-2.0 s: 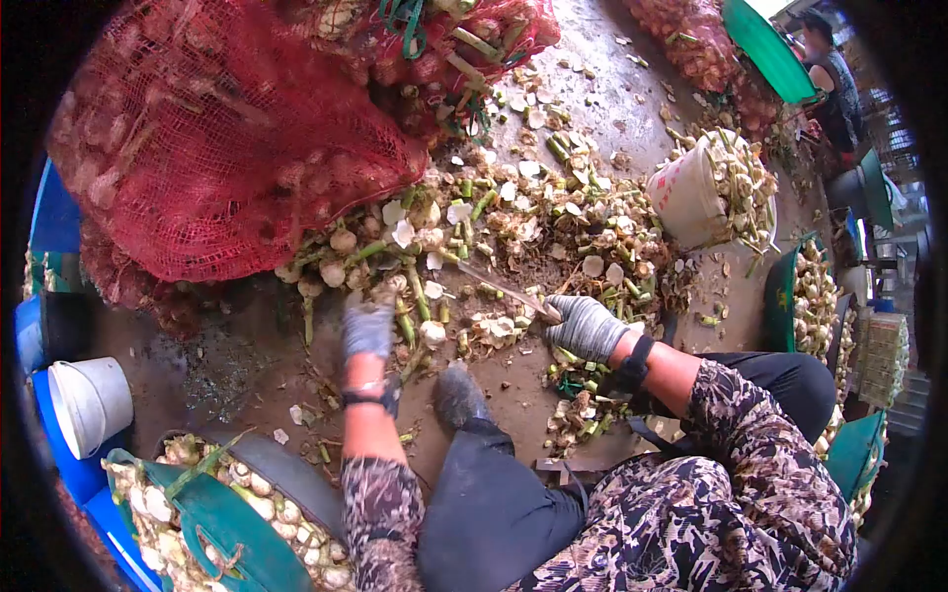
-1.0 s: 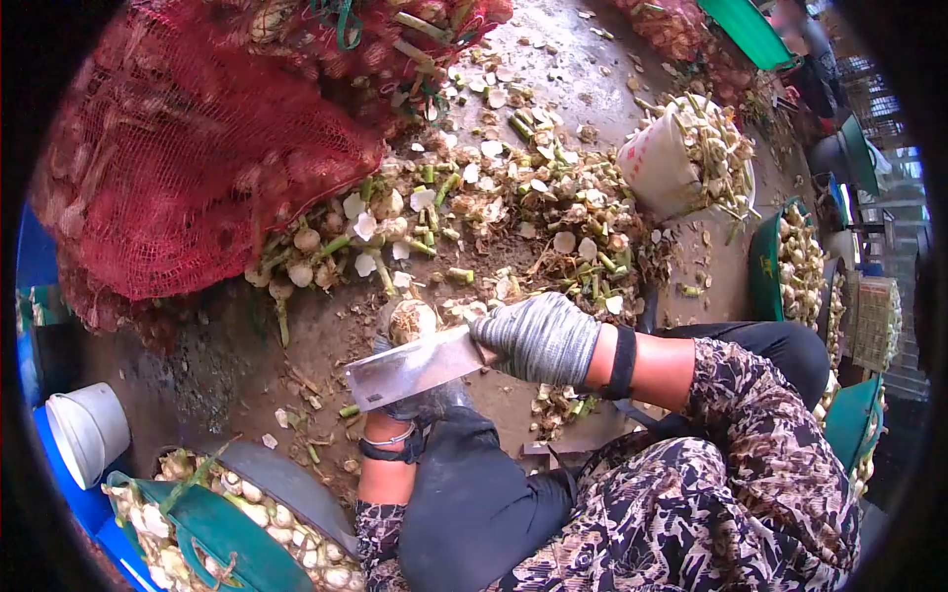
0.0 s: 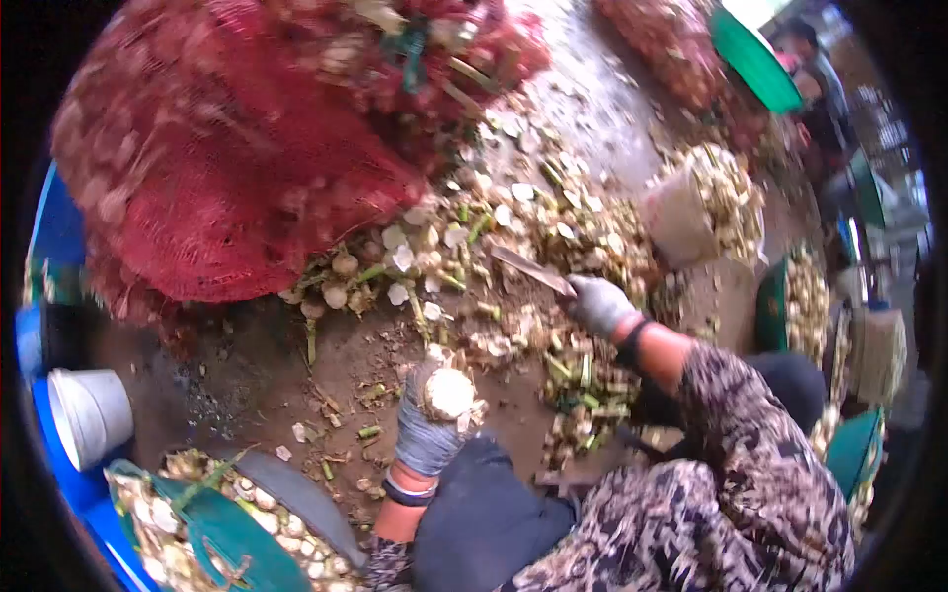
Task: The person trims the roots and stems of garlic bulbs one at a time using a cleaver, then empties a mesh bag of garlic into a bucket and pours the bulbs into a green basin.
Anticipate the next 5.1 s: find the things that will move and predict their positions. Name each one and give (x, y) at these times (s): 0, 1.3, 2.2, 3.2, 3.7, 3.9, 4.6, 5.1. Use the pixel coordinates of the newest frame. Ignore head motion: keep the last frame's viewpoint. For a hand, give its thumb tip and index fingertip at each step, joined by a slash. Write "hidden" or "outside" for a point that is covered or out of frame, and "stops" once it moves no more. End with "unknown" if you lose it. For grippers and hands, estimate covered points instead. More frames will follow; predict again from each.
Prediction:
steel cleaver: (530, 269) (431, 384) (502, 325) (467, 397) (466, 297) (478, 340) (510, 310) (507, 300)
garlic bulb: (447, 394) (434, 424) hidden hidden hidden hidden hidden hidden
garlic bulb: (436, 355) (436, 355) (436, 355) (468, 370) (481, 366) (465, 364) hidden hidden
left hand: (478, 395)/(444, 360) (444, 409)/(431, 382) (363, 390)/(338, 362) (488, 387)/(478, 364) (496, 367)/(472, 329) (445, 352)/(446, 334) (209, 567)/(158, 474) (384, 285)/(371, 258)
right hand: (560, 300)/(562, 294) (507, 378)/(501, 365) (536, 353)/(538, 343) (533, 382)/(524, 372) (483, 351)/(491, 355) (473, 373)/(476, 344) (552, 341)/(551, 329) (548, 331)/(548, 320)

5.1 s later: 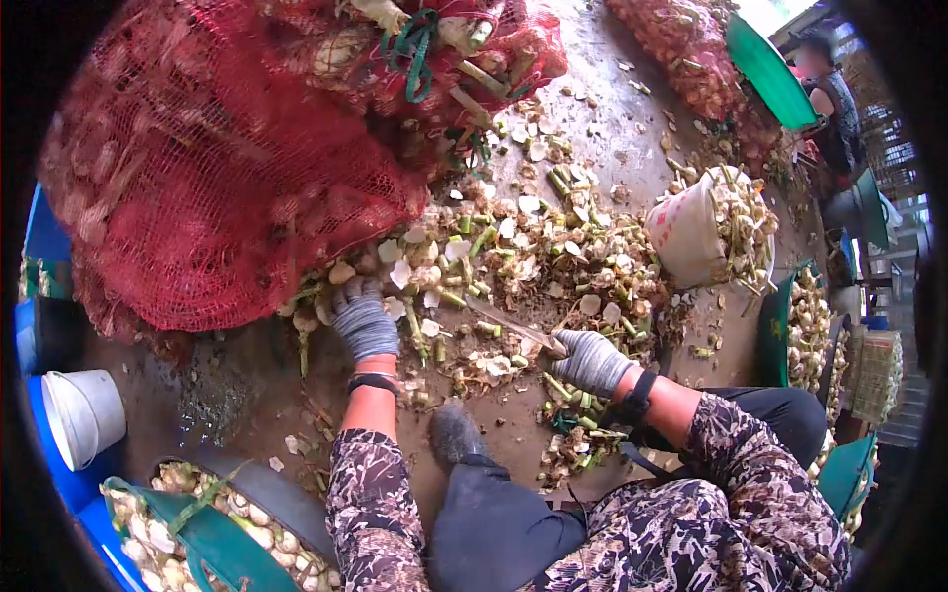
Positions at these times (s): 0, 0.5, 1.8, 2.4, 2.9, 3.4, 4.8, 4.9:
steel cleaver: (511, 324) (502, 335) (442, 431) (510, 318) (437, 394) (517, 339) (502, 336) (493, 328)
garlic bulb: hidden (400, 343) (443, 394) (427, 415) (466, 409) (274, 565) hidden hidden
left hand: (381, 302)/(368, 273) (438, 394)/(437, 375) (463, 413)/(447, 379) (456, 420)/(432, 391) (446, 382)/(458, 369) (242, 565)/(214, 516) (464, 396)/(455, 376) (475, 408)/(461, 389)
right hand: (553, 359)/(552, 346) (534, 366)/(542, 356) (520, 421)/(512, 412) (539, 358)/(535, 345) (492, 427)/(486, 380) (562, 373)/(563, 362) (538, 363)/(538, 349) (521, 376)/(529, 355)

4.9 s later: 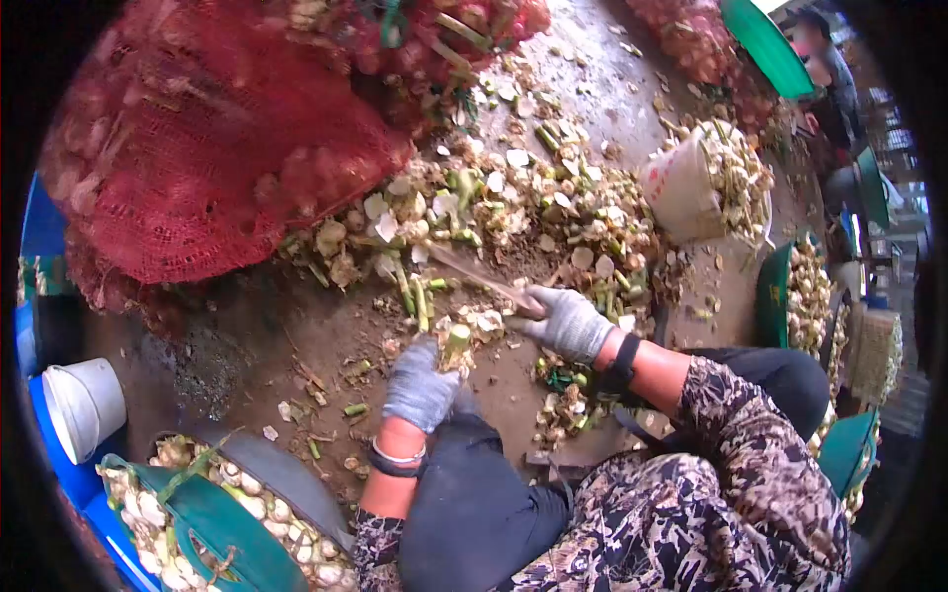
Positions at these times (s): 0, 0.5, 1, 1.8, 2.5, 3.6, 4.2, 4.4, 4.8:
steel cleaver: (478, 277) (468, 252) (431, 366) (463, 264) (490, 287) (460, 255) (439, 363) (435, 388) (435, 385)
garlic bulb: (453, 358) (422, 315) (419, 324) (452, 388) hidden hidden hidden hidden hidden
garlic bulb: hidden hidden hidden hidden (425, 348) (464, 379) (439, 328) (443, 341) (443, 338)
left hand: (462, 359)/(447, 341) (461, 349)/(449, 319) (441, 354)/(427, 322) (458, 377)/(471, 355) (402, 351)/(366, 322) (479, 373)/(471, 326) (452, 360)/(440, 329) (453, 384)/(444, 355) (456, 384)/(448, 356)
right hand: (509, 325)/(517, 305) (471, 305)/(471, 329) (516, 344)/(508, 329) (536, 285)/(533, 275) (534, 314)/(539, 300) (473, 322)/(485, 317) (513, 351)/(507, 335) (519, 365)/(513, 354) (517, 367)/(513, 354)

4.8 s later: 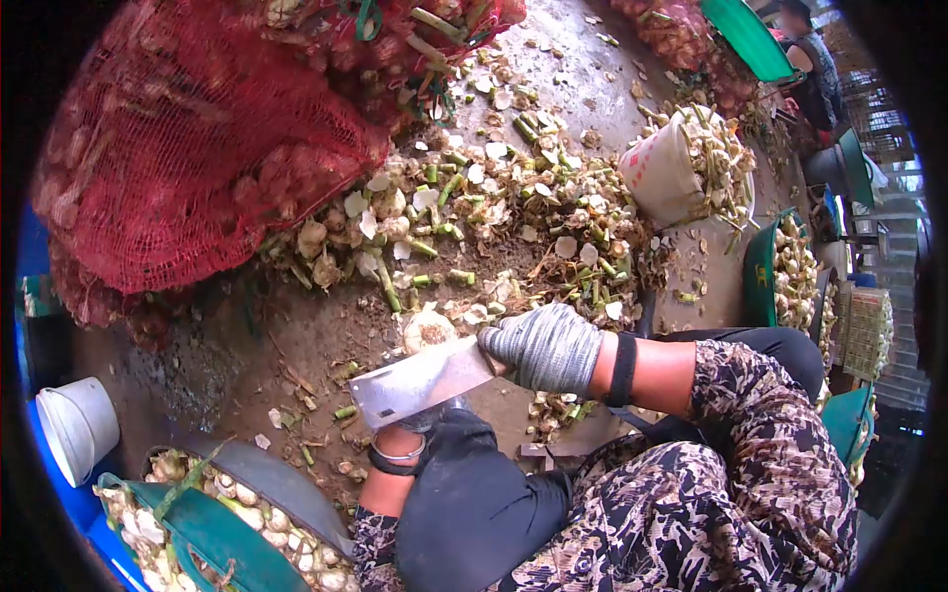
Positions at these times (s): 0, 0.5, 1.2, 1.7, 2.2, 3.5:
steel cleaver: (424, 380) (439, 317) (431, 387) (479, 275) (482, 268) (440, 254)
garlic bulb: (430, 333) (422, 355) (427, 338) (426, 367) hidden hidden
left hand: (445, 379)/(436, 351) (443, 351)/(436, 323) (445, 371)/(445, 348) (429, 373)/(431, 345) (204, 403)/(189, 364) (366, 330)/(356, 317)
right hand: (506, 357)/(501, 345) (517, 311)/(512, 300) (518, 358)/(505, 343) (527, 290)/(529, 284) (519, 302)/(528, 287) (466, 285)/(475, 270)

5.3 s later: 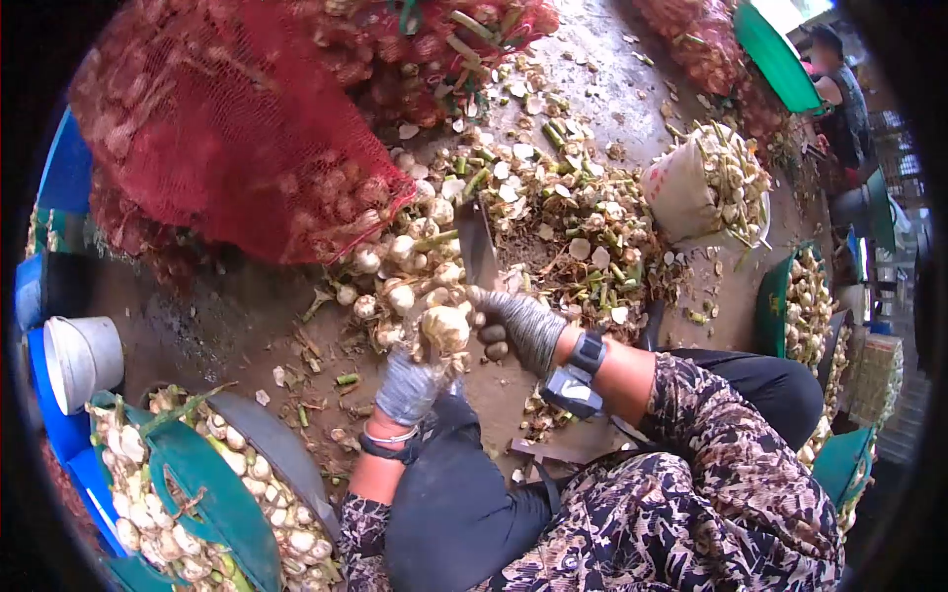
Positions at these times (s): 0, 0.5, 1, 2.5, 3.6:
steel cleaver: (477, 244) (427, 356) (448, 370) (477, 289) (408, 372)
garlic bulb: (388, 336) (388, 336) (388, 336) (364, 309) (412, 334)
left hand: (455, 355)/(449, 311) (447, 356)/(445, 326) (450, 378)/(454, 343) (367, 301)/(365, 299) (435, 359)/(431, 338)
right hand: (473, 278)/(476, 300) (508, 343)/(505, 327) (524, 335)/(513, 326) (528, 313)/(524, 298) (481, 350)/(476, 344)

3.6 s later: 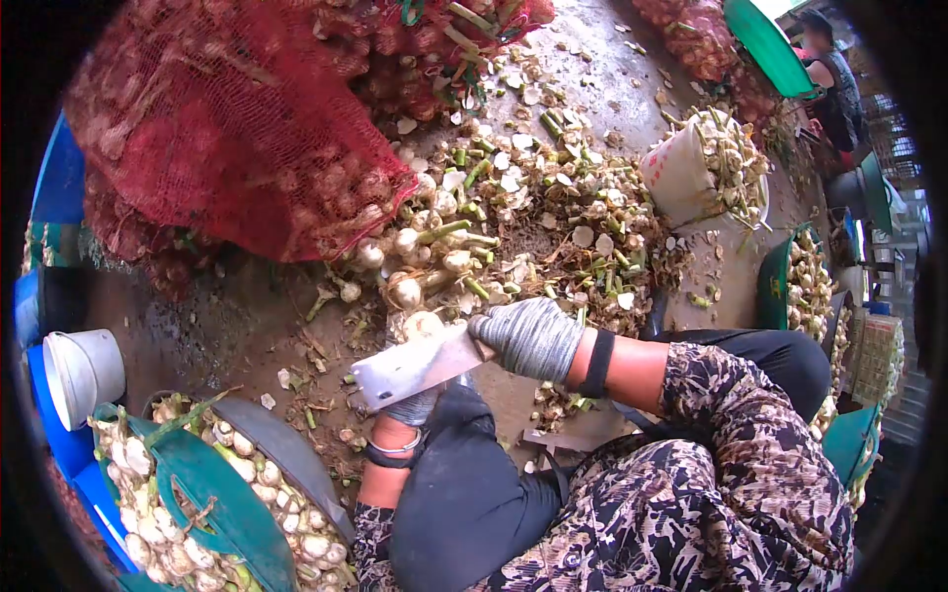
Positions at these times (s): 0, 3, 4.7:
steel cleaver: (419, 366) (513, 238) (436, 253)
garlic bulb: (404, 292) (404, 292) (417, 312)
left hand: (446, 351)/(441, 331) (307, 304)/(302, 279) (442, 329)/(434, 302)
right hand: (493, 340)/(487, 334) (547, 282)/(551, 278) (474, 302)/(479, 289)

